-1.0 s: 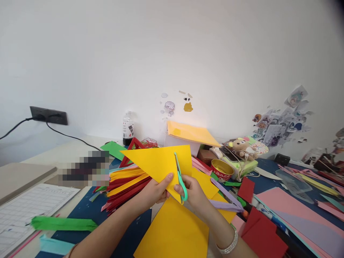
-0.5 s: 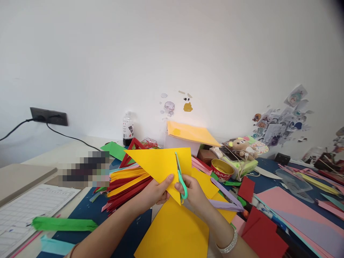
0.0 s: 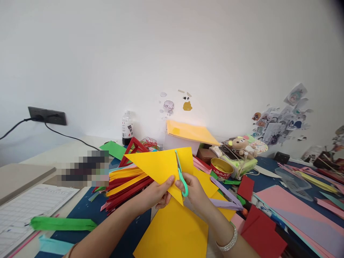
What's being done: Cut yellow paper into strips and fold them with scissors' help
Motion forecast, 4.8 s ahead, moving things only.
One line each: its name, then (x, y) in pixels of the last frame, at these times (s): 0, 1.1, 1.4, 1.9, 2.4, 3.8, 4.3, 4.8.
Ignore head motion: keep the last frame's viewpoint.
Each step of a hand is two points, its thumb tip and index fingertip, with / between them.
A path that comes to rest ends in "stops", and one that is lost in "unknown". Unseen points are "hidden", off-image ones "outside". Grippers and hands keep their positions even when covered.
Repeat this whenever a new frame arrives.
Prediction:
mint green scissors: (182, 177) (183, 175) (189, 168) (197, 177) (197, 173) (200, 179) hidden hidden
creased yellow paper: (161, 167) (164, 170) (164, 170) (166, 158) (179, 177) (179, 175) (181, 177) (179, 171)
small yellow paper offcut: (185, 160) (188, 163) (194, 195) stops
left hand: (174, 176)/(167, 202) (177, 180)/(170, 202) (175, 179)/(174, 204) (164, 165)/(167, 180) (178, 186)/(174, 178) (172, 187)/(165, 178) (171, 190)/(168, 174) unknown
right hand: (175, 181)/(181, 187) (176, 177)/(178, 183) (183, 169)/(184, 173) (198, 182)/(199, 177) (195, 177)/(198, 173) (199, 179)/(203, 180) unknown

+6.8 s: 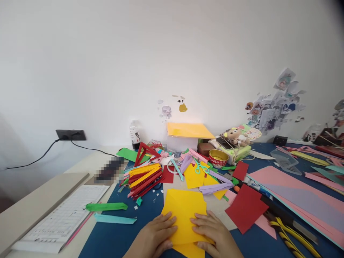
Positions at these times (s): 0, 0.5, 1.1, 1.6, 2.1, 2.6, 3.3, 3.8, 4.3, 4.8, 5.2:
creased yellow paper: (185, 214) (186, 207) (184, 204) (183, 202) (183, 201) (182, 200) (184, 210) stops
large flat yellow sheet: (191, 250) (191, 250) (191, 250) (191, 250) (191, 250) (191, 250) (184, 234) (183, 232) stops
left hand: (171, 246)/(181, 228) (179, 234)/(184, 220) (189, 236)/(189, 216) (189, 236)/(189, 214) (189, 233)/(189, 210) (189, 231)/(189, 209) (186, 238)/(187, 214) (188, 238)/(185, 214) (188, 237)/(186, 212) (187, 236)/(185, 211) (190, 234)/(185, 213)
right hand: (195, 242)/(190, 233) (197, 214)/(196, 224) (195, 210)/(194, 213) (195, 204)/(195, 208) (195, 202)/(195, 206) (195, 201)/(191, 202) (188, 219)/(189, 210) (190, 216)/(188, 210) (189, 212)/(189, 210) (188, 209)/(189, 207) (189, 209)/(189, 204)

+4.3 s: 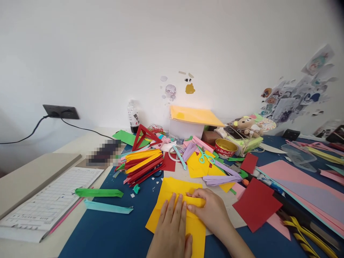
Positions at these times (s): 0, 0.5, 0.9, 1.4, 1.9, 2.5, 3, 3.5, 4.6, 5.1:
creased yellow paper: (185, 199) (186, 199) (185, 200) (185, 199) (184, 197) (178, 199) (182, 202) (191, 200) (187, 219) (189, 220)
left hand: (191, 232)/(189, 204) (190, 230)/(188, 203) (193, 228)/(188, 205) (190, 229)/(188, 203) (193, 230)/(190, 206) (176, 245)/(173, 213) (171, 234)/(170, 221) (173, 197)/(175, 201) (179, 232)/(182, 215) (178, 237)/(184, 221)
right hand: (192, 204)/(193, 202) (192, 201)/(192, 198) (193, 201)/(193, 195) (198, 198)/(195, 189) (196, 198)/(190, 188) (194, 199)/(188, 187) (207, 222)/(199, 204) (205, 205)/(198, 195) (201, 233)/(197, 218) (202, 233)/(197, 220)

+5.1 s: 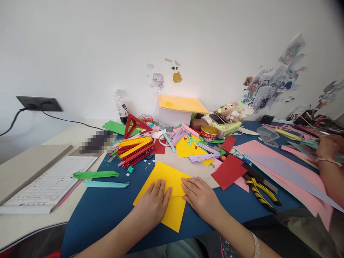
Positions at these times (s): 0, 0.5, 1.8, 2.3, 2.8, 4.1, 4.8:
creased yellow paper: (175, 188) (173, 188) (178, 171) (175, 174) (178, 178) (181, 181) (178, 183)
left hand: (166, 200)/(171, 190) (167, 200)/(174, 192) (171, 175)/(169, 183) (173, 172)/(170, 183) (184, 177)/(185, 193) (177, 178)/(176, 187) (177, 197)/(182, 185)
right hand: (184, 194)/(181, 187) (185, 199)/(177, 191) (178, 170)/(177, 165) (177, 162)/(178, 166) (180, 153)/(182, 162) (179, 149)/(182, 155) (177, 161)/(176, 163)

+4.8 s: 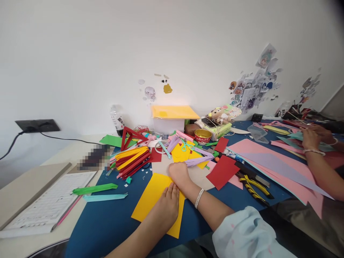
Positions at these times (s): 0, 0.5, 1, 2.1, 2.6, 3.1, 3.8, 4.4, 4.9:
creased yellow paper: (175, 188) (175, 193) (173, 197) (171, 197) (173, 188) (171, 185) (160, 149) (154, 142) (143, 134)
left hand: (175, 202)/(179, 191) (181, 230)/(180, 201) (175, 231)/(179, 205) unknown
right hand: (173, 168)/(172, 170) (173, 168)/(172, 170) (163, 166)/(165, 163) (169, 162)/(167, 161) (167, 162)/(166, 160) (168, 152)/(166, 152) (163, 139)/(162, 141) (179, 142)/(181, 141) (188, 146)/(187, 145)

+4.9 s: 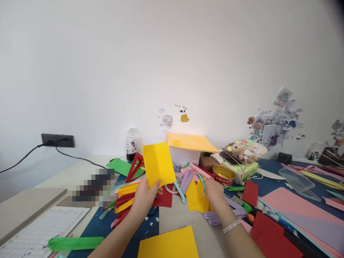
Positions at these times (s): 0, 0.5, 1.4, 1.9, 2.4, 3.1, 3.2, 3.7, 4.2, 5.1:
mint green scissors: (203, 183) (183, 177) (168, 198) (168, 197) (168, 196) (169, 194) (169, 193) (169, 194) (171, 191) (176, 191)
creased yellow paper: (159, 165) (157, 158) (165, 162) (164, 162) (162, 162) (165, 164) (166, 164) (164, 165) (161, 166) (159, 171)
left hand: (161, 178)/(158, 175) (154, 170)/(154, 169) (161, 178)/(159, 171) (159, 179)/(159, 173) (160, 178)/(159, 173) (162, 179)/(162, 172) (162, 180)/(162, 172) (158, 173)/(161, 169) (157, 171)/(153, 165) (155, 173)/(147, 161)
right hand: (208, 186)/(206, 184) (184, 184)/(181, 174) (166, 207)/(160, 197) (165, 207)/(161, 199) (162, 205)/(161, 196) (162, 204)/(165, 200) (163, 203)/(169, 203) (162, 205)/(170, 205) (166, 200)/(171, 200) (173, 201)/(172, 197)

